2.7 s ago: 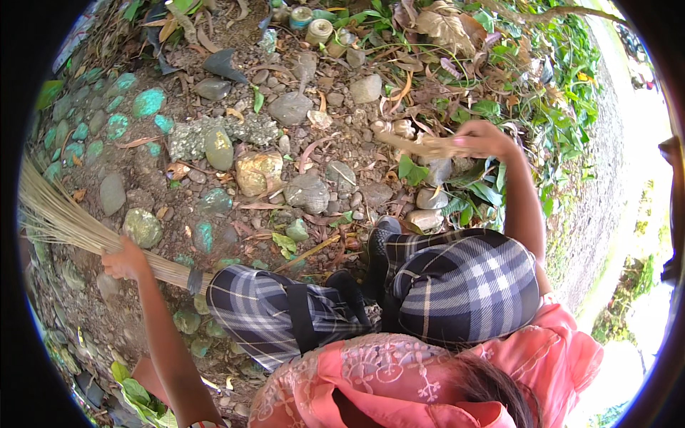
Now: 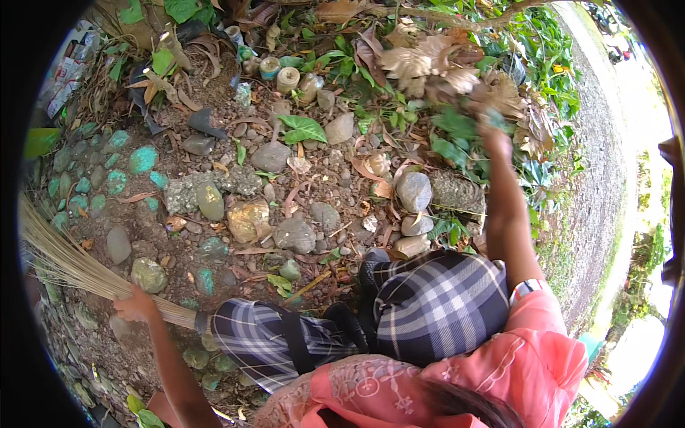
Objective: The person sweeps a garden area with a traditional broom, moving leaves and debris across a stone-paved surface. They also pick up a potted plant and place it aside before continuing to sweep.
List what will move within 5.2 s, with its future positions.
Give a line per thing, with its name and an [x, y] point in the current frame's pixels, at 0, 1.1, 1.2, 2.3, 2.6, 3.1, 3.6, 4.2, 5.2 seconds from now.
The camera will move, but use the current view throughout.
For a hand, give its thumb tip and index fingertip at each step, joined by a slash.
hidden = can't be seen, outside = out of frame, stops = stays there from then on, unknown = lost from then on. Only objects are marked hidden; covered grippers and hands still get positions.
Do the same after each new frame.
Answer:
short wooden stick: [478, 116] [495, 120] [489, 118] outside [277, 24] [514, 143] [250, 12] [400, 63] [530, 125]
left hand: [128, 284]/[113, 297] [137, 285]/[120, 296] [137, 284]/[120, 295] [141, 288]/[125, 295] [141, 295]/[125, 303] stops
right hand: [485, 131]/[494, 138] [494, 125]/[499, 128] [486, 124]/[492, 125] outside [301, 25]/[302, 20] [503, 120]/[515, 117] [261, 21]/[265, 11] [408, 62]/[394, 49] [519, 137]/[527, 126]

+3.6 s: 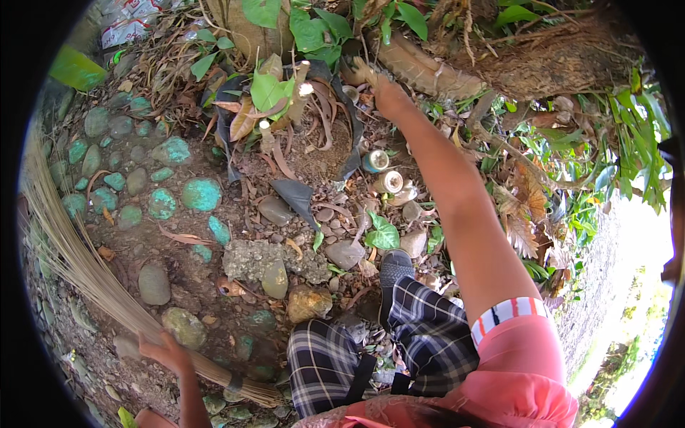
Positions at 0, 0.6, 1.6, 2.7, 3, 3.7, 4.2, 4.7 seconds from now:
short wooden stick: [365, 74] [488, 210] [553, 273] [436, 189] [515, 245] [497, 282] [517, 282] [509, 270]
left hand: [160, 332]/[138, 332] [158, 329]/[136, 329] [153, 325]/[133, 328] [148, 318]/[127, 321] [150, 319]/[128, 323] [150, 315]/[129, 319] stops
right hand: [378, 97]/[384, 85] [494, 217]/[488, 196] [540, 283]/[549, 274] [439, 203]/[444, 193] [513, 263]/[520, 255] [498, 289]/[499, 285] [506, 276]/[520, 279] [427, 231]/[430, 221]

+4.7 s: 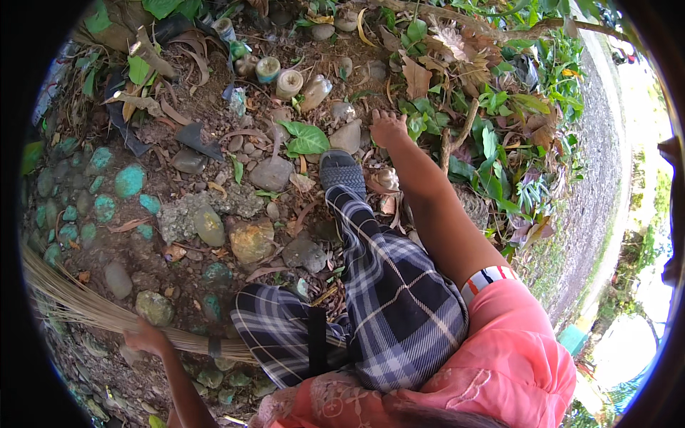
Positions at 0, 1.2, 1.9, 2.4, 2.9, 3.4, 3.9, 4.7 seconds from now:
left hand: [137, 315]/[124, 328] [137, 315]/[125, 328] [136, 316]/[123, 328] [141, 316]/[126, 329] [146, 314]/[130, 324] [147, 308]/[129, 318] [150, 310]/[131, 318] [151, 313]/[133, 319]
right hand: [373, 125]/[374, 114] [427, 128]/[448, 105] [501, 107]/[505, 126] [321, 142]/[312, 126] [392, 86]/[391, 89] [155, 129]/[168, 95] [144, 94]/[138, 64] [169, 80]/[153, 74]

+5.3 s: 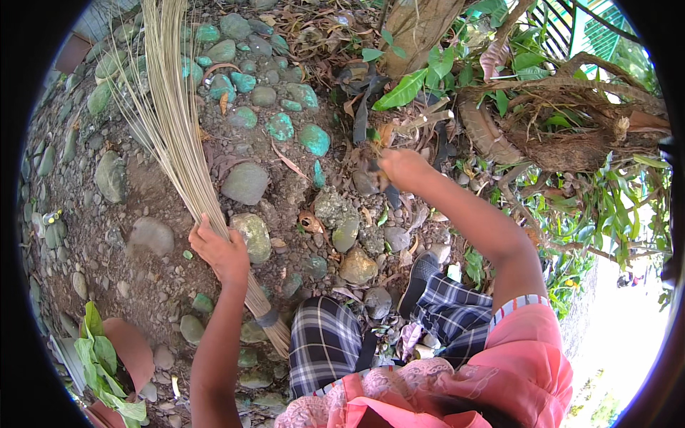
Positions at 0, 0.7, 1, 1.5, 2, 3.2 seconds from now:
right hand: [389, 176]/[390, 170] [434, 140]/[436, 124] [419, 119]/[417, 100] [420, 151]/[420, 143] [410, 145]/[423, 127] [396, 125]/[397, 103]

